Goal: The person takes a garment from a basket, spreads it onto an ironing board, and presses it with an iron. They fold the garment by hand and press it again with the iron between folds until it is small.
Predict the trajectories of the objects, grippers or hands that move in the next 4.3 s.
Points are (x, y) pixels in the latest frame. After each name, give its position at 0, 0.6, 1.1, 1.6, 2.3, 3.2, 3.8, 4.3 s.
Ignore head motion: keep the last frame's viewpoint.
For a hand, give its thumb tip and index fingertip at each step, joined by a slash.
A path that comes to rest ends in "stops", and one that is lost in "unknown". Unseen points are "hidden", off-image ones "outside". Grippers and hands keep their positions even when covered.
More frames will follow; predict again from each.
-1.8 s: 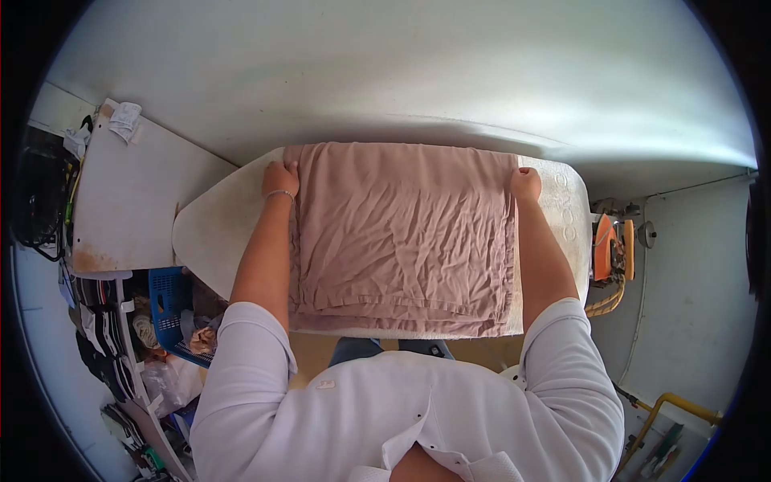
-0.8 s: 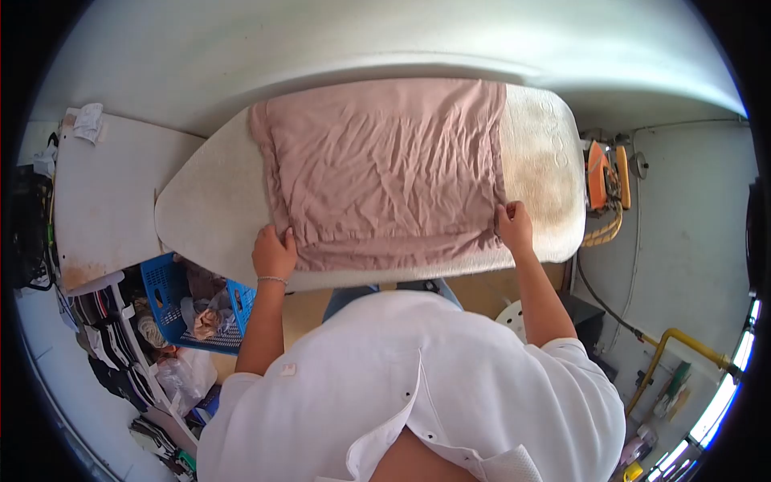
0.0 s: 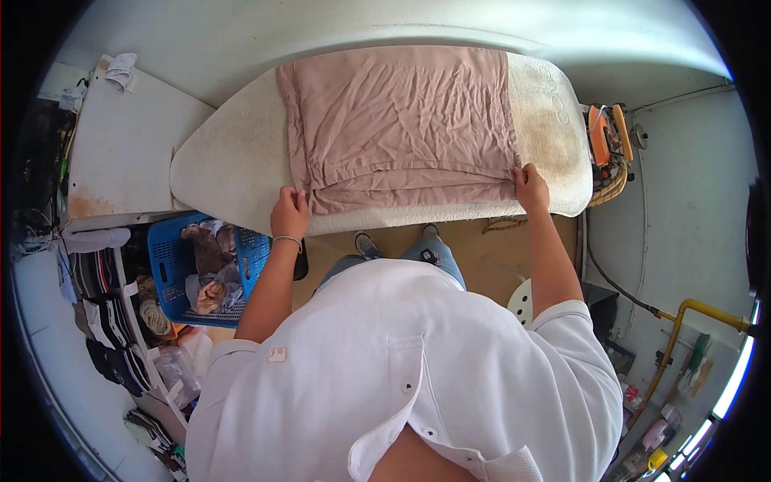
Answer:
dusty pink pillowcase: (402, 125) (430, 123) (428, 125) (425, 124) (402, 126) (373, 123) (363, 129) (361, 131)
orange steam iron: (605, 136) (605, 136) (604, 135) (614, 166) (489, 199) (404, 196) (346, 194) (314, 222)
left hand: (299, 189)/(291, 190) (295, 200)/(287, 194) (292, 203)/(279, 198) (296, 193)/(282, 196) (274, 189)/(269, 194) (276, 191)/(276, 196) (282, 197)/(278, 199) (253, 190)/(252, 194)
right hand: (518, 165)/(527, 175) (525, 173)/(531, 174) (610, 124)/(624, 121) (624, 163)/(623, 164) (499, 204)/(496, 188) (405, 188)/(395, 170) (335, 194)/(333, 180) (299, 235)/(302, 217)

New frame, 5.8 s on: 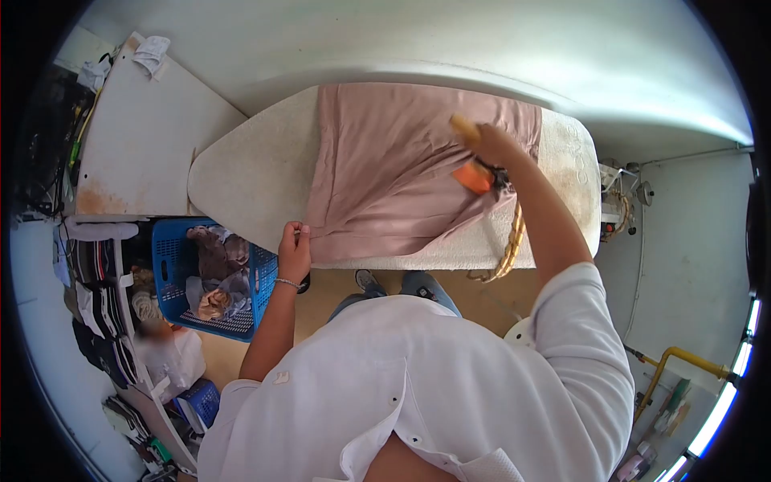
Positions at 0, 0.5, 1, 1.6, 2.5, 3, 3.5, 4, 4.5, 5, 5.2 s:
dusty pink pillowcase: (416, 169) (394, 168) (392, 165) (397, 169) (453, 162) (449, 160) (442, 165) (444, 173) (458, 149) (470, 36) (473, 37)
orange steam iron: (478, 163) (419, 162) (381, 167) (394, 202) (618, 210) (617, 191) stops
left hand: (305, 224)/(303, 226) (303, 224)/(303, 228) (306, 224)/(304, 228) (302, 232)/(290, 229) (313, 226)/(295, 219) (308, 218)/(297, 216) (306, 216)/(299, 221) (310, 209)/(311, 221) (292, 147)/(296, 153) outside outside
right hand: (465, 138)/(472, 132) (405, 152)/(405, 142) (366, 160)/(362, 150) (383, 196)/(381, 180) (625, 195)/(626, 207) (606, 166)/(611, 165) (500, 170)/(499, 171) (543, 208)/(537, 212) (585, 169)/(574, 172) (630, 51)/(622, 51) (631, 44)/(623, 47)

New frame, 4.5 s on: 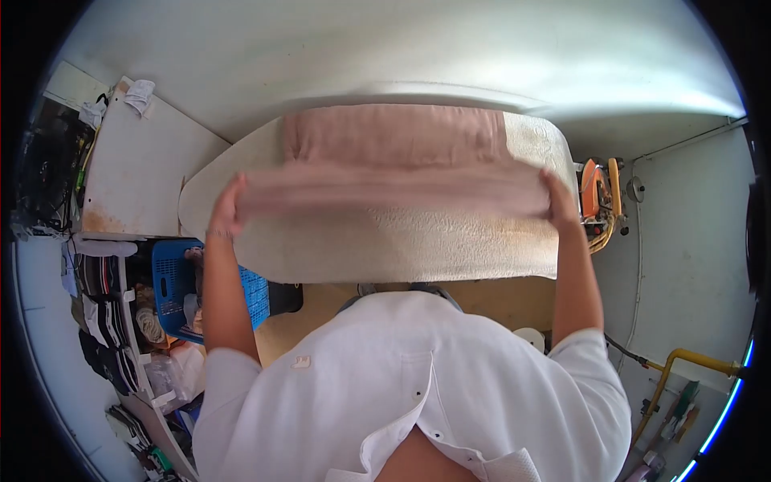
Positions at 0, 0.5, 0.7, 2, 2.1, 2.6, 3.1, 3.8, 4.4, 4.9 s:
dusty pink pillowcase: (393, 163) (390, 55) (394, 55) (399, 187) (398, 192) (398, 193) (400, 191) (408, 186) (402, 190) (371, 192)
orange steam iron: (598, 190) (598, 190) (598, 190) (598, 190) (598, 190) (598, 190) (598, 190) (598, 190) (599, 194) (452, 225)
left hand: (252, 175)/(259, 179) (204, 31)/(207, 42) (206, 24)/(207, 36) (250, 219)/(238, 204) (266, 240)/(256, 228) (282, 239)/(274, 229) (287, 154)/(279, 160) (311, 237)/(292, 213) (280, 256)/(274, 253) (286, 264)/(280, 269)
right hand: (541, 168)/(532, 172) (572, 29)/(564, 32) (572, 21)/(565, 27) (552, 204)/(559, 184) (532, 228)/(537, 209) (519, 230)/(525, 214) (505, 146)/(511, 150) (501, 227)/(519, 200) (611, 192)/(612, 194) (459, 225)/(454, 196)

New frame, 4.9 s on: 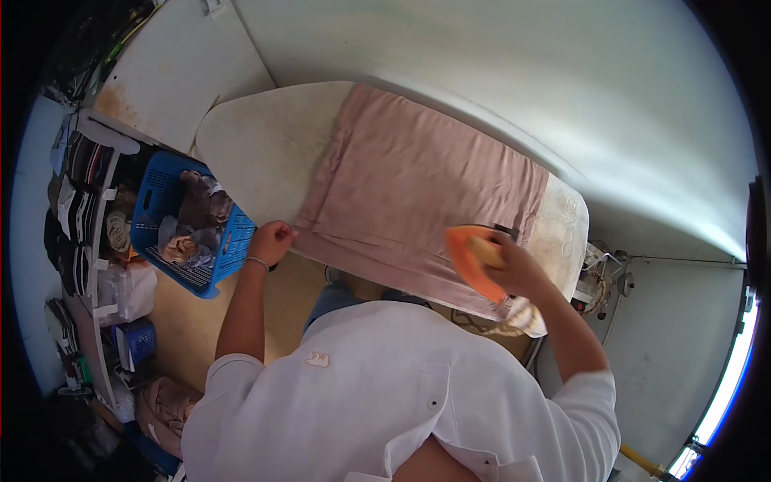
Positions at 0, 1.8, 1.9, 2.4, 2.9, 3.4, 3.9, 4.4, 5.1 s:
orange steam iron: (479, 259) (495, 221) (443, 219) (521, 249) (500, 278) (502, 185) (326, 194) (516, 263) (593, 275)
left hand: (295, 231)/(286, 233) (320, 177)/(312, 176) (322, 175)/(314, 174) (316, 178)/(306, 180) (306, 194)/(296, 198) (297, 221)/(288, 213) (255, 225)/(267, 219) (260, 197)/(283, 194) (306, 265)/(307, 226)
right hand: (489, 263)/(493, 234) (495, 226)/(500, 210) (450, 221)/(454, 209) (532, 241)/(537, 239) (510, 288)/(509, 271) (507, 169)/(512, 169) (321, 185)/(326, 169) (531, 257)/(536, 262) (607, 269)/(614, 271)

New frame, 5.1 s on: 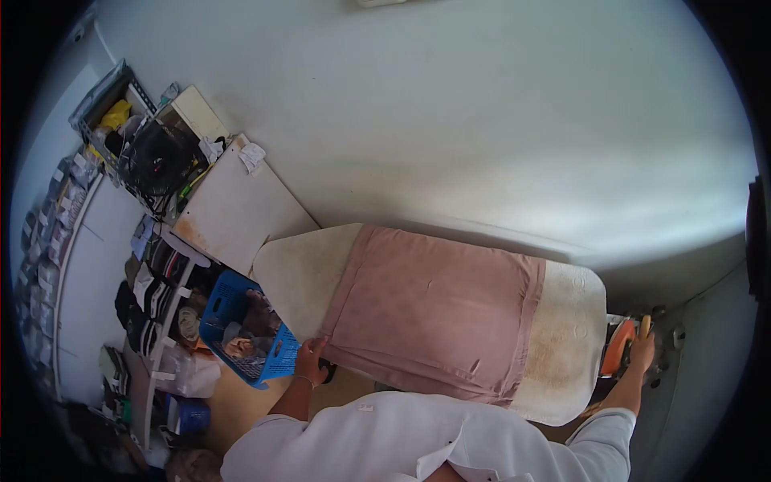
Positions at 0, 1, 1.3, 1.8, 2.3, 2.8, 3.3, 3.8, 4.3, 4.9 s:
dusty pink pillowcase: (431, 313) (444, 279) (457, 186) (377, 369) (388, 396) (424, 359) (419, 363) (422, 357) (389, 387) (427, 316)
left hand: (325, 365)/(325, 335) (303, 254)/(307, 250) (255, 139)/(257, 128) (152, 319)/(156, 306) (239, 362)/(242, 363) (344, 290)/(343, 293) (361, 280)/(356, 275) (353, 279)/(352, 268) (237, 317)/(237, 305) (312, 225)/(312, 227)
right hand: (639, 332)/(649, 331) (571, 305)/(565, 298) (656, 180)/(651, 166) unknown

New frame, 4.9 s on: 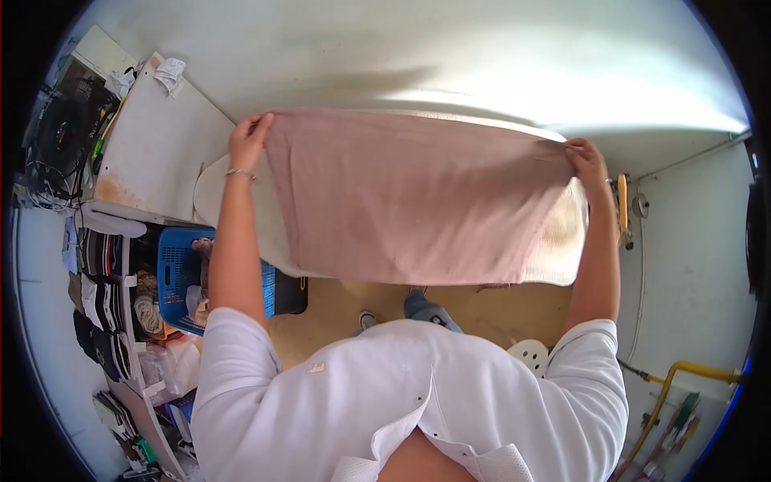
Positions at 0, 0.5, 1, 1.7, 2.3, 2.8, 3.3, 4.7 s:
dusty pink pillowcase: (410, 196) (413, 189) (407, 200) (425, 159) (425, 156) (418, 175) (412, 204) (409, 198)
left hand: (269, 114)/(267, 119) (381, 255)/(383, 262) (394, 263)/(398, 270) (294, 195)/(296, 189) (280, 83)/(263, 79) (307, 209)/(293, 200) (330, 243)/(321, 232) (335, 147)/(333, 143)
right hand: (568, 148)/(566, 142) (440, 132)/(436, 128) (414, 128)/(416, 123) (521, 71)/(509, 75) (556, 115)/(553, 106) (521, 221)/(520, 217) (491, 251)/(494, 248) (473, 147)/(475, 142)

